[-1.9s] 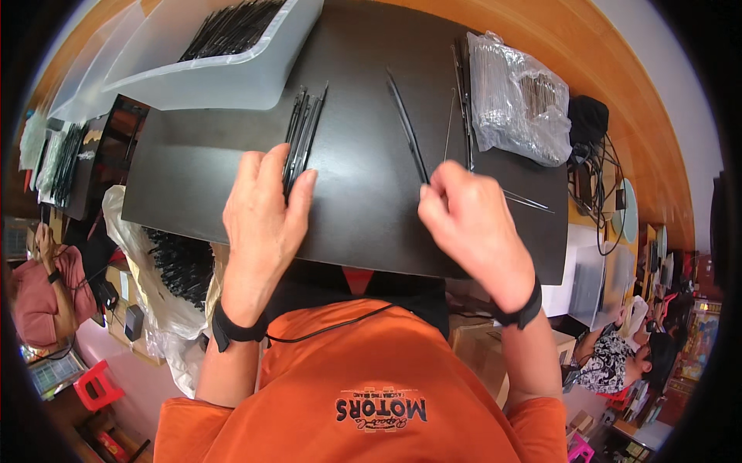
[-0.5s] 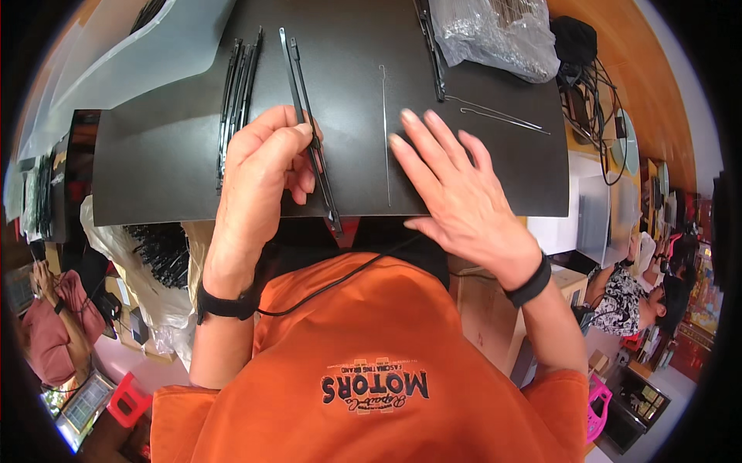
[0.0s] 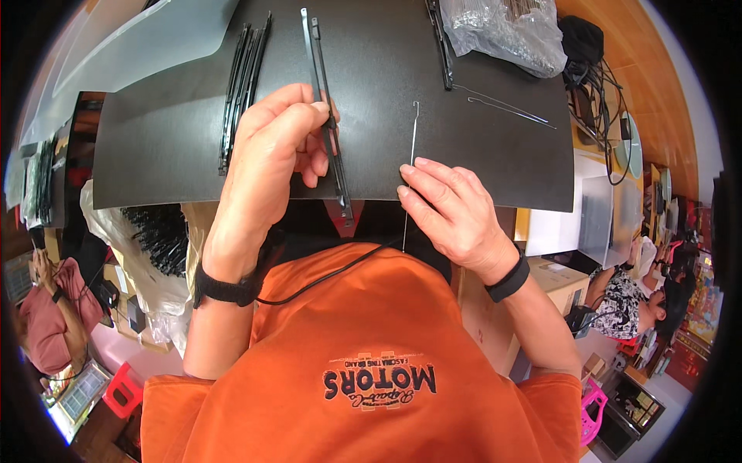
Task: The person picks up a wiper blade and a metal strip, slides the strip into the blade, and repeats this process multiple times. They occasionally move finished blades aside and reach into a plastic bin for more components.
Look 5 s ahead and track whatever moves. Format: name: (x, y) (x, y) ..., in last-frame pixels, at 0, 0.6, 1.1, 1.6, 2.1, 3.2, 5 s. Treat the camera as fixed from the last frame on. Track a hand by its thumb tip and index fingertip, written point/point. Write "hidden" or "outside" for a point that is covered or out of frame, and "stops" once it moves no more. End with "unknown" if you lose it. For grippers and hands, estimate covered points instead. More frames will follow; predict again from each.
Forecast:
black hinged blade: (328, 122) (364, 110) (357, 132) (379, 143) (380, 148) (380, 155) (386, 126)
thin hooked metal strip: (412, 174) (391, 178) (421, 177) (449, 159) (440, 171) (428, 160) (446, 129)
left hand: (319, 104)/(329, 121) (368, 115)/(371, 124) (358, 105)/(369, 112) (377, 95)/(393, 112) (379, 93)/(396, 111) (381, 110)/(403, 121) (407, 168)/(392, 177)
right hand: (419, 207)/(415, 192) (380, 169)/(387, 172) (415, 168)/(413, 178) (497, 109)/(473, 117) (475, 107)/(453, 118) (446, 108)/(429, 123) (495, 94)/(451, 94)

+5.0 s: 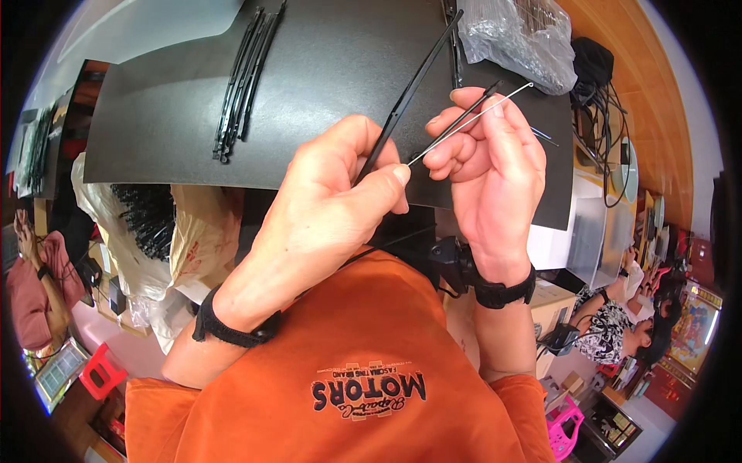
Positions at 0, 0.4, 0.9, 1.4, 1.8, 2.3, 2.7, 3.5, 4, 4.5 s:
black hinged blade: (392, 122) (407, 128) (409, 129) (215, 72) (237, 60) hidden hidden hidden hidden hidden
black hinged blade: (454, 46) (454, 46) (454, 46) (454, 46) (451, 32) (409, 64) (436, 134) (392, 103) (397, 115) (359, 118)
thin hooked metal strip: hidden hidden hidden hidden hidden hidden (432, 80) (455, 84) stops
left hand: (409, 166)/(392, 175) (402, 165)/(390, 171) (400, 165)/(402, 171) (206, 112)/(201, 97) (245, 111)/(216, 84) (294, 109)/(290, 79) (388, 145)/(389, 139) (396, 125)/(405, 138) (398, 127)/(394, 141) (364, 120)/(354, 137)
right hand: (505, 101)/(461, 97) (496, 120)/(472, 109) (468, 132)/(472, 111) (430, 147)/(424, 134) (452, 75)/(469, 72) (424, 107)/(435, 113) (439, 193)/(453, 205) (404, 195)/(425, 196) (398, 204)/(405, 210) (433, 91)/(457, 106)

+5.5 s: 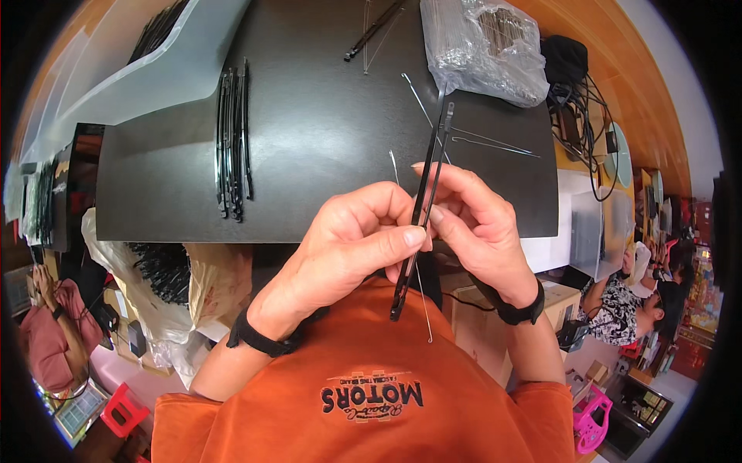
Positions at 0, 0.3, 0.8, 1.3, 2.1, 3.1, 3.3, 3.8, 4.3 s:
black hinged blade: (422, 208) (435, 223) (418, 230) (410, 222) (385, 178) (386, 190) (398, 188) (396, 192) (382, 183)
thin hooked metal strip: (413, 245) (414, 275) (407, 287) (408, 258) (464, 178) (454, 233) (430, 253) (393, 240) (414, 228)
left hand: (419, 229)/(417, 230) (422, 244)/(420, 246) (421, 228)/(420, 234) (405, 219)/(413, 224) (388, 185)/(367, 198) (390, 193)/(379, 195) (403, 197)/(387, 201) (406, 201)/(388, 213) (397, 189)/(389, 205)
right hand: (435, 209)/(422, 174) (423, 208)/(404, 178) (431, 210)/(422, 193) (440, 204)/(436, 191) (419, 196)/(410, 201) (431, 229)/(417, 229) (431, 240)/(416, 244) (413, 230)/(399, 233) (429, 200)/(419, 207)

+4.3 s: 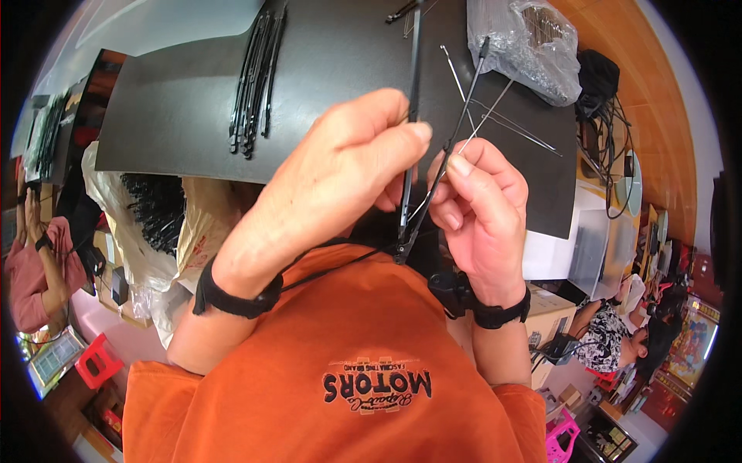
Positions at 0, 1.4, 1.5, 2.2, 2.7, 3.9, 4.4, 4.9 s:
black hinged blade: (412, 133) (414, 125) (414, 125) (421, 128) (423, 126) (321, 75) (333, 80) (248, 45)
thin hooked metal strip: (463, 148) (473, 132) (473, 132) (482, 141) (485, 141) (340, 69) (376, 67) hidden
left hand: (429, 139)/(415, 157) (415, 164)/(410, 169) (415, 166)/(410, 171) (424, 171)/(410, 183) (424, 167)/(419, 180) (282, 142)/(290, 149) (302, 140)/(305, 135) (220, 94)/(234, 92)
right hand: (457, 160)/(445, 167) (482, 118)/(470, 109) (482, 118)/(470, 109) (488, 141)/(489, 130) (481, 144)/(491, 135) (362, 41)/(353, 60) (395, 47)/(383, 56) (376, 40)/(377, 57)

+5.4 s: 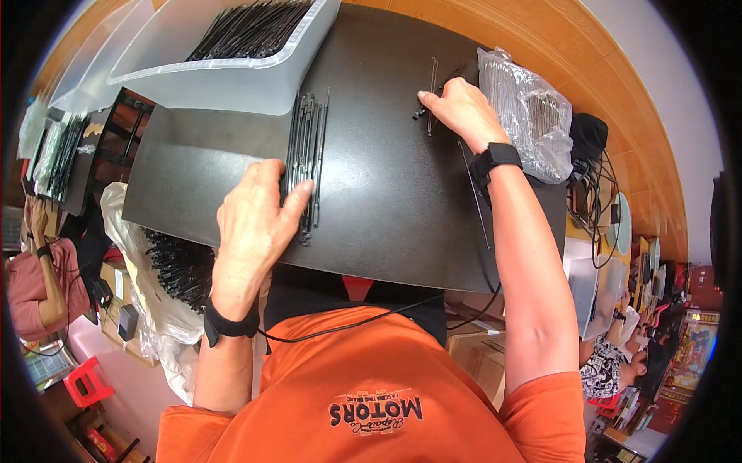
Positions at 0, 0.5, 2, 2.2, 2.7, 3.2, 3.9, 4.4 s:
black hinged blade: (436, 97) (454, 120) (410, 225) (414, 233) (429, 241) (453, 251) (442, 258) (451, 271)
thin hooked metal strip: (478, 199) (478, 199) (478, 199) (460, 251) (495, 253) (515, 247) (476, 286) (453, 285)
left hand: (301, 184)/(278, 173) (314, 194)/(295, 174) (409, 224)/(411, 237) (416, 231)/(414, 234) (429, 244)/(427, 253) (445, 264)/(439, 272) (446, 252)/(445, 258) (455, 266)/(455, 269)
right hand: (430, 97)/(453, 107) (454, 144)/(466, 160) (471, 285)/(460, 259) (461, 291)/(452, 274) (552, 234)/(526, 235) (517, 233)/(499, 237) (487, 255)/(472, 266) (463, 252)/(453, 269)

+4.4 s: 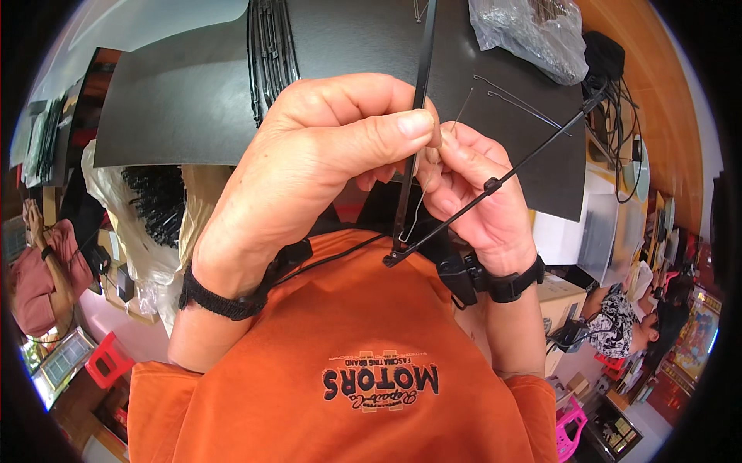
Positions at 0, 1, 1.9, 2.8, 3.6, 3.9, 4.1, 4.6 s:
black hinged blade: (417, 122) (420, 109) (411, 105) (404, 106) (400, 113) (396, 112) (392, 112) (390, 108)
left hand: (428, 120)/(435, 136) (436, 110)/(448, 128) (416, 86)/(440, 113) (407, 78)/(428, 105) (406, 87)/(426, 111) (392, 79)/(419, 101) (385, 72)/(418, 92) (382, 66)/(414, 85)
right hand: (453, 129)/(441, 154) (473, 115)/(468, 154) (459, 117)/(456, 158) (458, 120)/(453, 153) (458, 113)/(449, 146) (460, 115)/(450, 149) (455, 118)/(447, 150) (453, 115)/(441, 150)

